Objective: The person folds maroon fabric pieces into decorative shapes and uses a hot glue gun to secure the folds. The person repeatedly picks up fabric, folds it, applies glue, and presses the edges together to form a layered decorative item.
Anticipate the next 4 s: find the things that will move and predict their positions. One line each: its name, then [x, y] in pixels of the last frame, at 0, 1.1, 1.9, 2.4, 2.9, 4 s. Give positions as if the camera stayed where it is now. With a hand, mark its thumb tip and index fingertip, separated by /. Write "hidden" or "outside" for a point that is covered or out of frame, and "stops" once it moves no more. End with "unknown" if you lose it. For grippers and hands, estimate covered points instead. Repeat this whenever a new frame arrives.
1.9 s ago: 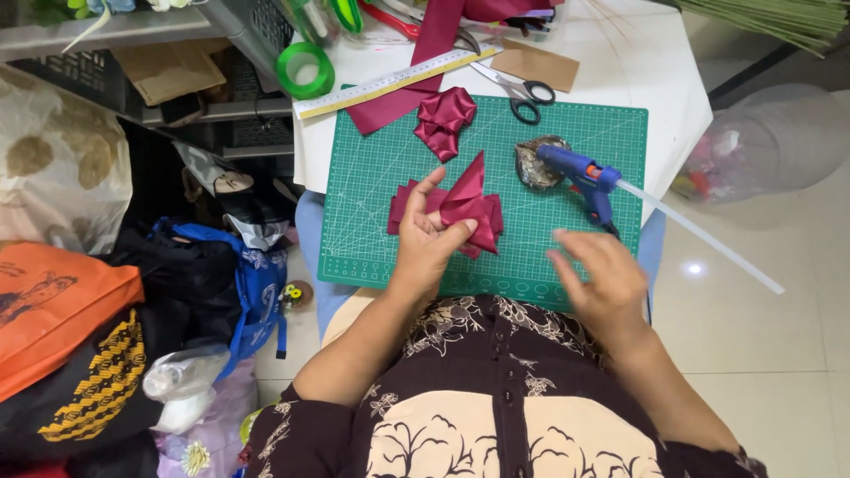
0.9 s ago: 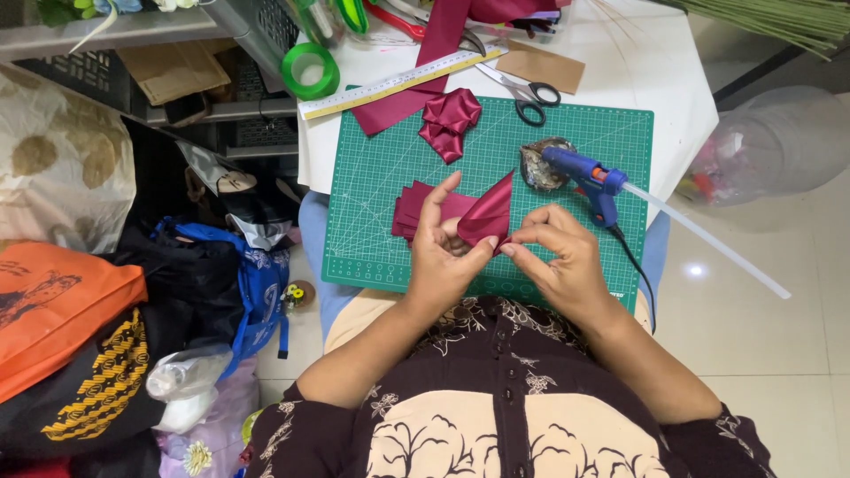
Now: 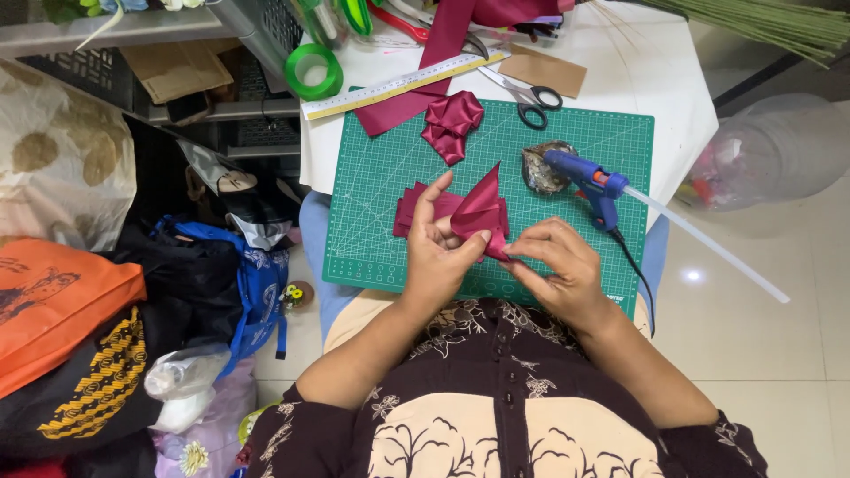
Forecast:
maroon satin ribbon piece: [481, 212] [492, 217] [493, 220] [505, 232] stops
left hand: [488, 235]/[451, 176] [498, 245]/[459, 179] [499, 249]/[468, 182] [500, 260]/[485, 185] [495, 260]/[474, 184] [515, 261]/[499, 191]
right hand: [504, 259]/[502, 248] [509, 243]/[512, 243] [509, 245]/[517, 243] [504, 258]/[515, 254] [500, 269]/[505, 249] [518, 229]/[520, 233]

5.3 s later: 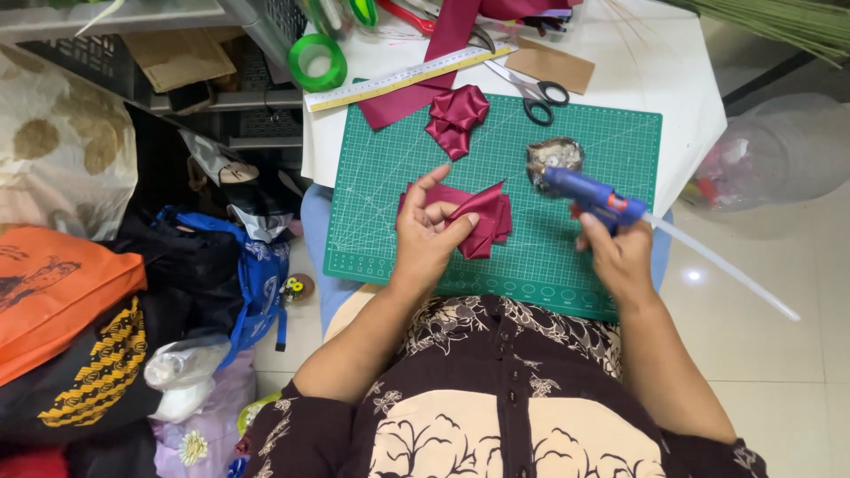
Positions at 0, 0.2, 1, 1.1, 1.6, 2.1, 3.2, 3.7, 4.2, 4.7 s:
blue hot glue gun: [600, 199] [593, 237] [573, 246] [573, 246] [574, 244] [578, 236] [593, 172] stops
maroon satin ribbon piece: [481, 216] [481, 215] [484, 216] [484, 216] [485, 215] [484, 215] [486, 213] [495, 221] [491, 221] [495, 229]
left hand: [475, 217]/[447, 168] [477, 215]/[447, 165] [477, 218]/[446, 166] [477, 218]/[446, 167] [479, 218]/[449, 167] [477, 218]/[446, 166] [481, 216]/[448, 168] [494, 227]/[462, 176] [489, 224]/[461, 174] [491, 232]/[464, 178]
right hand: [578, 210]/[573, 231] [576, 254]/[576, 260] [570, 264]/[577, 262] [570, 263]/[576, 261] [568, 265]/[575, 261] [570, 254]/[584, 243] [539, 258]/[538, 234] [497, 247]/[500, 246] [496, 257]/[499, 245] [536, 212]/[534, 193]

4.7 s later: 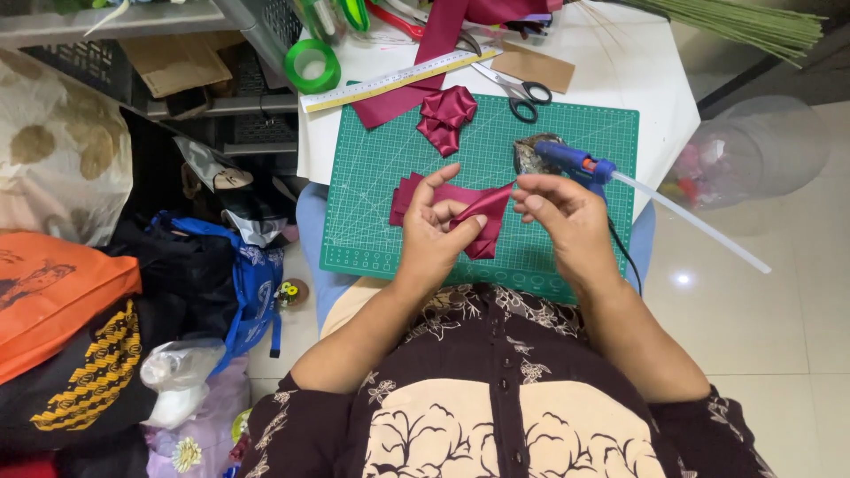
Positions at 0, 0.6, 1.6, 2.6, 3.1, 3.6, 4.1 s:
maroon satin ribbon piece: [486, 216] [490, 235] [482, 241] [488, 234] [488, 242] stops
left hand: [483, 219]/[456, 168] [492, 236]/[475, 180] [486, 232]/[468, 182] [494, 239]/[476, 182] [491, 237]/[475, 186] stops
right hand: [524, 198]/[522, 181] [495, 214]/[498, 199] [503, 228]/[501, 230] [503, 215]/[505, 209] [508, 220]/[502, 216] [509, 231]/[496, 227] [507, 232]/[495, 230]

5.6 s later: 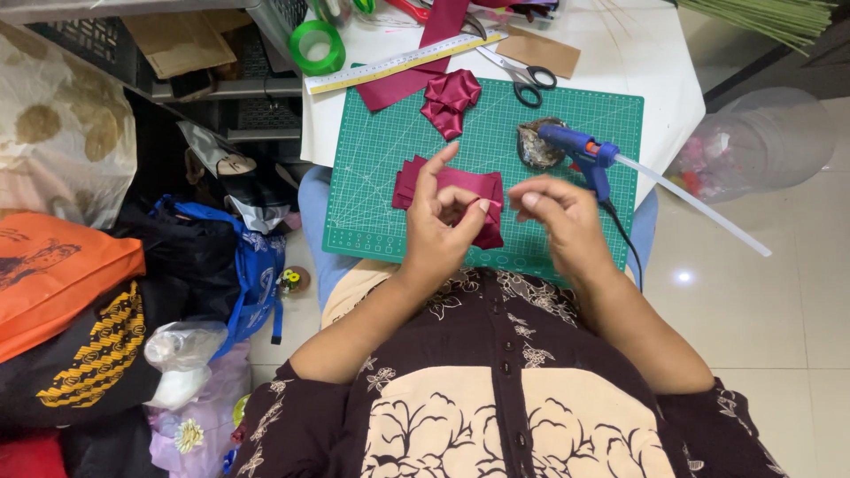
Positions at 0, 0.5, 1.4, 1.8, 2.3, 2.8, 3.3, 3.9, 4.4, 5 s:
maroon satin ribbon piece: [485, 222] [482, 217] [480, 219] [479, 217] [480, 212] [480, 212] [488, 184] [490, 184] [495, 183] [463, 132]
left hand: [483, 205]/[454, 147] [482, 204]/[456, 149] [484, 208]/[449, 145] [481, 205]/[444, 143] [485, 200]/[447, 139] [488, 208]/[468, 134] [501, 209]/[463, 148] [482, 207]/[451, 152] [490, 207]/[458, 151] [452, 164]/[435, 113]
right hand: [525, 198]/[512, 192] [499, 218]/[496, 216] [516, 200]/[509, 204] [508, 198]/[505, 202] [499, 199]/[493, 202] [491, 205]/[489, 198] [510, 180]/[511, 177] [500, 198]/[516, 176] [504, 193]/[530, 174] [512, 190]/[513, 191]

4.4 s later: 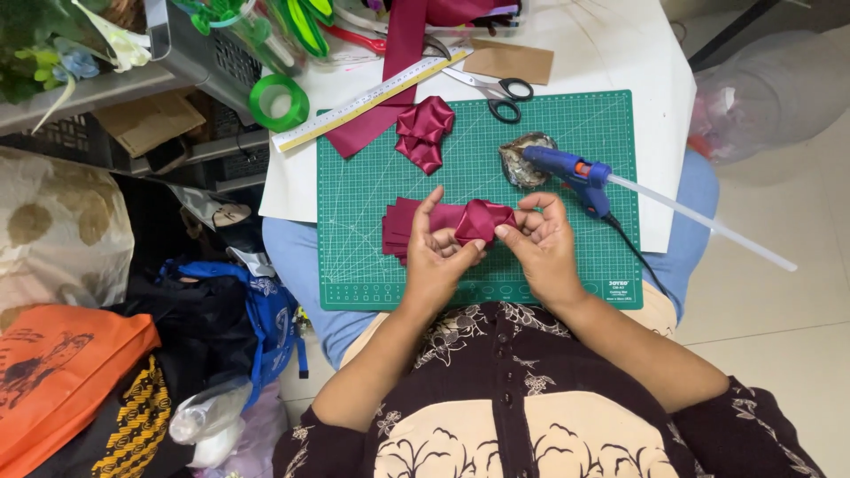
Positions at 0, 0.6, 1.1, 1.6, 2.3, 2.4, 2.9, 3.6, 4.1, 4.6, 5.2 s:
maroon satin ribbon piece: [483, 220] [440, 174] [423, 125] stops
maroon satin ribbon piece: [445, 216] [445, 216] [445, 216] [436, 226] [461, 219] [431, 196] [434, 198] [437, 202] [438, 199] [436, 200] [440, 187]
left hand: [483, 245]/[440, 190] [436, 206]/[408, 157] [410, 139]/[378, 96] [414, 227]/[395, 185] [466, 227]/[465, 212] [442, 199]/[439, 185] [448, 198]/[447, 190] [458, 207]/[470, 207] [472, 214]/[468, 206] [468, 214]/[464, 201] [476, 220]/[456, 200]
right hand: [495, 226]/[520, 202] [504, 221]/[505, 220] [471, 237]/[486, 208] [477, 218]/[479, 211] [502, 200]/[506, 188] [510, 208]/[515, 211] [473, 246]/[461, 243] [489, 221]/[492, 218] [482, 220]/[500, 214] [477, 232]/[485, 217] [481, 220]/[485, 217]

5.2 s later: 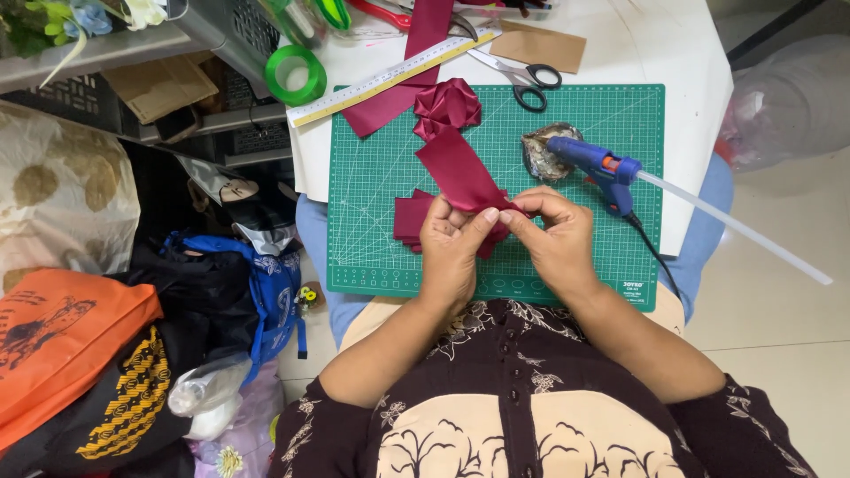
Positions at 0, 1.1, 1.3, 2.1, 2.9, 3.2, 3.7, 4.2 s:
blue hot glue gun: [595, 161] [595, 161] [595, 161] [595, 161] [629, 199] [613, 243] [598, 248] [597, 257]
maroon satin ribbon piece: [461, 174] [459, 186] [459, 183] [458, 183] [462, 188] [463, 189] [467, 194] [470, 205]
left hand: [495, 211]/[476, 189] [486, 204]/[465, 185] [486, 203]/[464, 183] [479, 208]/[434, 165] [481, 221]/[427, 158] [482, 225]/[426, 159] [492, 233]/[428, 163] [496, 237]/[428, 164]
right hand: [501, 211]/[505, 208] [499, 213]/[503, 210] [500, 213]/[504, 210] [613, 218]/[632, 219] [611, 214]/[608, 189] [598, 262]/[607, 233] [589, 260]/[594, 241] [583, 267]/[592, 246]

